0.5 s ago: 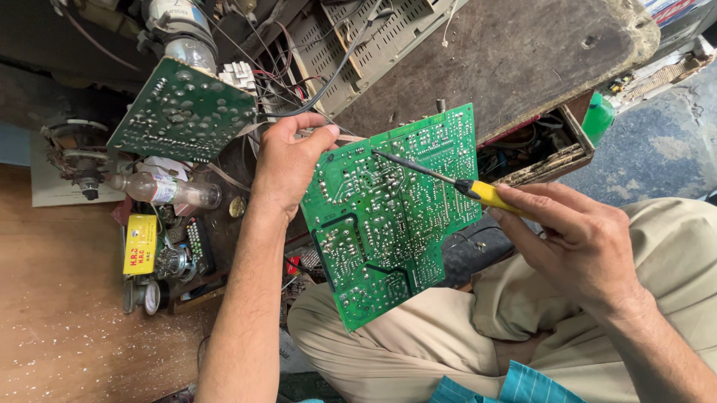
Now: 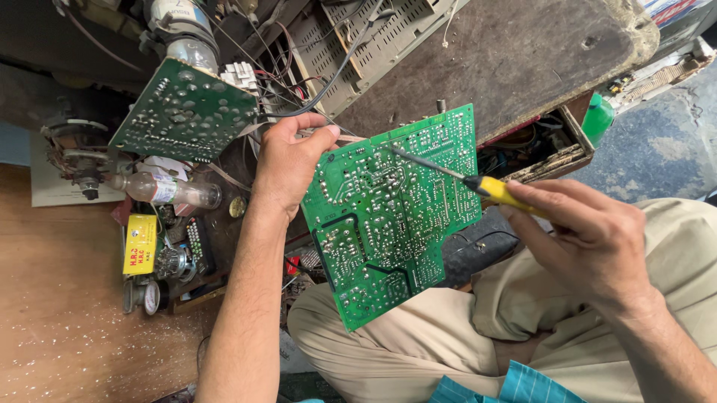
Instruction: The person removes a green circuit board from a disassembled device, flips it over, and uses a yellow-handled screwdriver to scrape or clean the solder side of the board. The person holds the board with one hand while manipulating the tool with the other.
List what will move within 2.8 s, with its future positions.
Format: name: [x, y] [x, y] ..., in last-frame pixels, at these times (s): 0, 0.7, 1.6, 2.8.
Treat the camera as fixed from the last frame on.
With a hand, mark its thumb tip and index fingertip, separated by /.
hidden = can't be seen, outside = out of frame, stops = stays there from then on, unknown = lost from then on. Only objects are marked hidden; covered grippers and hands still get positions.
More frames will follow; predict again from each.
right hand: [514, 213]/[513, 182] [505, 216]/[503, 185] [501, 220]/[502, 193] [500, 224]/[501, 197]

